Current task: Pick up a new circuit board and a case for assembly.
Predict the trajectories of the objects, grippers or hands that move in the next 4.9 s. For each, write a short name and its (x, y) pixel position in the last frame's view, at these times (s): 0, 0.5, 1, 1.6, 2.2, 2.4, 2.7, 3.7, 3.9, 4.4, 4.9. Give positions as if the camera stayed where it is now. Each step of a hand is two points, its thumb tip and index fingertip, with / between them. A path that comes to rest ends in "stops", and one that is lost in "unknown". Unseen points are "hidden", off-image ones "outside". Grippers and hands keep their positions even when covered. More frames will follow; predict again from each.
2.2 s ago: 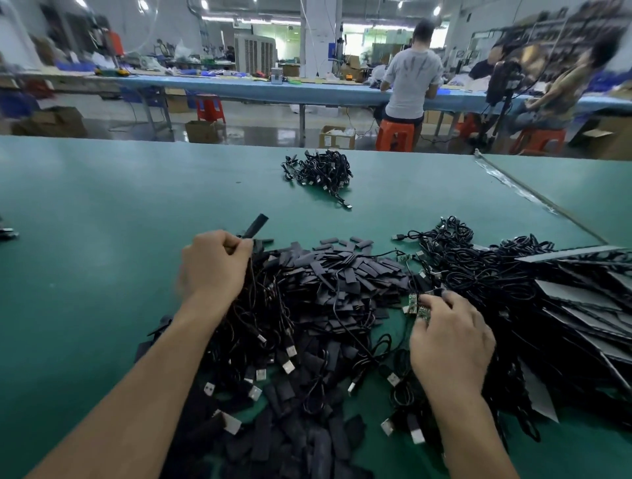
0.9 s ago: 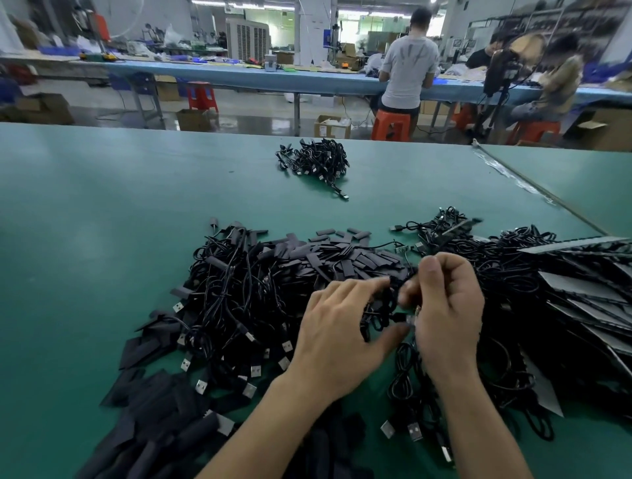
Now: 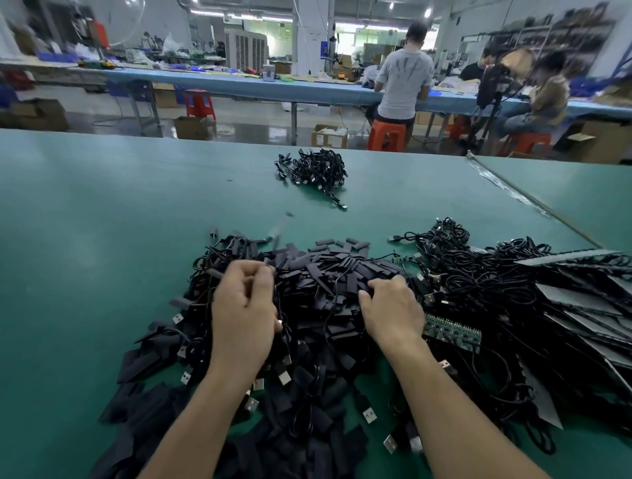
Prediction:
small circuit board with USB cable: (271, 267) (354, 302) (355, 314) (352, 308) (367, 355) (374, 361) (378, 365) (347, 324) (345, 325) (344, 331) (343, 334)
black sleeve case: hidden (377, 307) (381, 320) (370, 323) (366, 328) (382, 322) (388, 316) (375, 322) (374, 323) (370, 331) (361, 335)
left hand: (263, 268)/(272, 276) (337, 299)/(309, 342) (324, 320)/(348, 322) (348, 325)/(342, 300) (350, 347)/(352, 339) (369, 358)/(363, 327) (367, 353)/(371, 339) (329, 316)/(336, 334) (327, 316)/(335, 337) (329, 321)/(332, 341) (335, 326)/(340, 344)
right hand: (364, 286)/(371, 284) (372, 312)/(365, 289) (362, 330)/(370, 309) (362, 333)/(365, 316) (360, 337)/(361, 323) (368, 325)/(372, 314) (380, 314)/(381, 304) (371, 325)/(366, 314) (367, 330)/(363, 312) (363, 342)/(360, 321) (349, 344)/(347, 325)

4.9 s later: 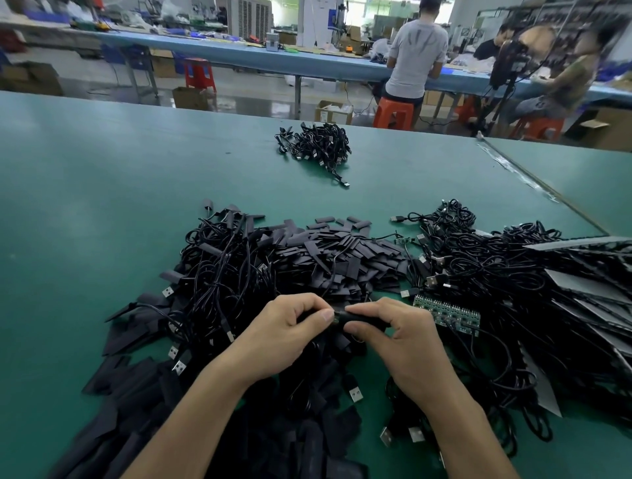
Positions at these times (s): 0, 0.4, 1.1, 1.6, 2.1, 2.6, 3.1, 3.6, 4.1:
left hand: (331, 308)/(335, 326) (328, 312)/(328, 320) (324, 314)/(321, 315) (328, 316)/(330, 314) stops
right hand: (345, 327)/(343, 307) (337, 331)/(336, 304) (335, 330)/(340, 310) (332, 328)/(335, 305) (336, 329)/(336, 308) (335, 328)/(342, 302) (336, 333)/(339, 308) (335, 329)/(335, 311) (332, 328)/(331, 309)

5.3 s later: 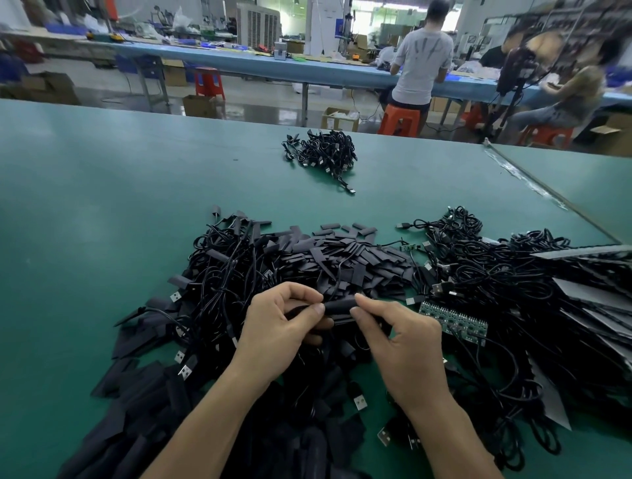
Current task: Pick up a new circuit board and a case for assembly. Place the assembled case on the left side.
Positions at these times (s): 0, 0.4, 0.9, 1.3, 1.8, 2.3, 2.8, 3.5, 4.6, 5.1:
green circuit board panel with cables: (455, 323) (430, 314) (432, 318) (398, 310) (399, 314) (397, 318) (396, 309) (439, 333) stops
small circuit board with USB cable: (334, 307) (230, 214) hidden hidden hidden hidden hidden hidden hidden hidden
black sleeve case: (340, 306) (232, 210) hidden hidden hidden hidden hidden hidden hidden hidden
small circuit board with USB cable: hidden hidden hidden hidden hidden hidden (329, 304) (271, 270) (301, 247) (343, 300)
black sleeve case: hidden hidden hidden hidden hidden hidden hidden hidden (377, 296) (369, 309)
left hand: (318, 305)/(319, 300) (224, 227)/(223, 219) (287, 248)/(299, 244) (379, 317)/(378, 293) (373, 308)/(373, 315) (372, 313)/(378, 324) (324, 281)/(334, 291) (276, 274)/(291, 251) (312, 258)/(318, 275) (333, 300)/(335, 326)
right hand: (355, 311)/(355, 293) (419, 318)/(438, 298) (420, 322)/(438, 301) (390, 312)/(387, 300) (374, 322)/(376, 304) (375, 320)/(370, 318) (366, 305)/(375, 305) (381, 277)/(383, 272) (374, 300)/(373, 292) (360, 318)/(367, 299)

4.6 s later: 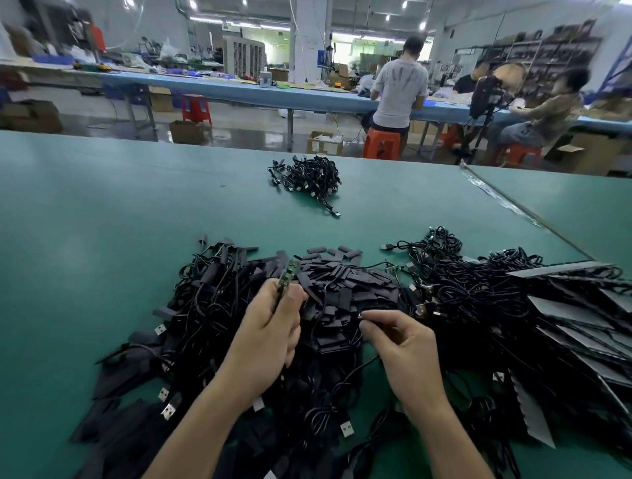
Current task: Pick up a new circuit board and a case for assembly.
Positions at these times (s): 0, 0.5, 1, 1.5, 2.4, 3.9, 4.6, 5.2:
small circuit board with USB cable: (287, 275) (330, 325) (331, 326) (320, 324) (326, 344) (325, 356) (329, 357) (331, 351)
black sleeve case: (363, 319) (356, 332) (338, 340) (344, 354) (348, 346) (349, 357) stops
left hand: (298, 286)/(305, 301) (320, 325)/(324, 351) (323, 323)/(326, 350) (324, 338)/(327, 360) (312, 335)/(306, 362) (320, 351)/(308, 371) (326, 352)/(318, 378) (327, 346)/(323, 349)
right hand: (360, 323)/(360, 316) (348, 342)/(354, 322) (342, 345)/(344, 336) (325, 370)/(329, 341) (338, 358)/(340, 338) (335, 368)/(333, 348) (338, 372)/(339, 347) (336, 366)/(337, 346)

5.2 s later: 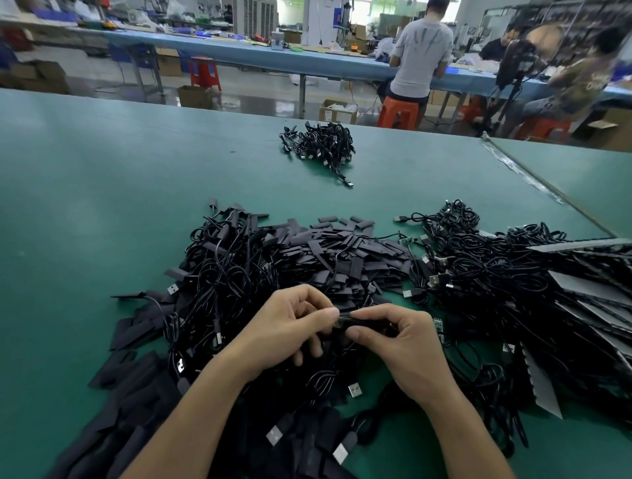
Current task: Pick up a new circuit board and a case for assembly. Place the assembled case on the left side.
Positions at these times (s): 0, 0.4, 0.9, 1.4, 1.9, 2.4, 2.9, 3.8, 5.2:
green circuit board panel with cables: (437, 327) (437, 327) (437, 327) (437, 327) (437, 327) (437, 327) (437, 327) (403, 323) (395, 314)
small circuit board with USB cable: (342, 320) (340, 325) (338, 320) (341, 319) (342, 328) (342, 330) (340, 313) (319, 239) hidden
black sleeve case: (361, 323) (356, 328) (353, 323) (353, 318) (355, 328) (354, 328) (345, 309) (324, 237) hidden
left hand: (337, 315)/(333, 317) (334, 324)/(334, 323) (330, 322)/(333, 314) (330, 322)/(333, 317) (333, 326)/(337, 321) (332, 328)/(340, 322) (329, 317)/(332, 305) (309, 254)/(312, 249) (382, 309)/(383, 312)
right hand: (346, 334)/(348, 315) (336, 339)/(342, 312) (343, 331)/(348, 315) (347, 330)/(352, 302) (338, 336)/(346, 317) (337, 334)/(341, 317) (348, 320)/(355, 295) (401, 306)/(402, 292) (389, 304)/(384, 310)

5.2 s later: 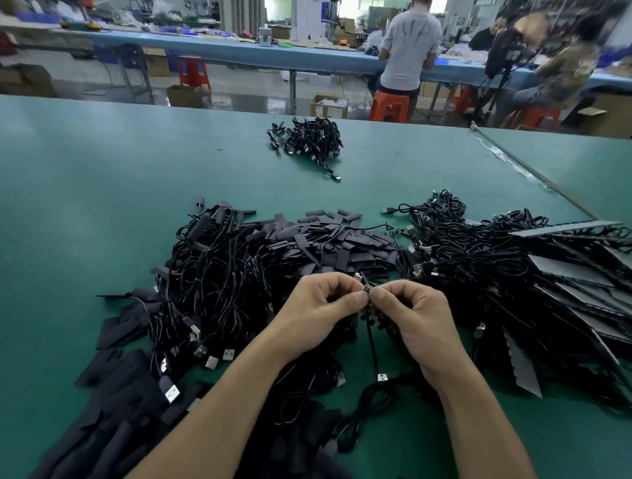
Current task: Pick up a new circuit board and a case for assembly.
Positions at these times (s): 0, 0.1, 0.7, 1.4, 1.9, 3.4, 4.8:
green circuit board panel with cables: (375, 299) (375, 300) (377, 295) (368, 307) hidden (368, 314) hidden
small circuit board with USB cable: hidden hidden (365, 279) (361, 282) (353, 281) (303, 250) (317, 276)
small circuit board with USB cable: hidden hidden hidden hidden (356, 301) (392, 279) hidden
left hand: (366, 296)/(367, 298) (365, 297)/(366, 298) (363, 286)/(364, 291) (370, 291)/(360, 290) (366, 287)/(351, 290) (307, 243)/(322, 264) (300, 283)/(307, 279)
right hand: (371, 290)/(367, 297) (371, 291)/(367, 298) (382, 278)/(380, 283) (371, 275)/(357, 286) (363, 278)/(340, 283) (395, 268)/(388, 278) (337, 300)/(335, 292)

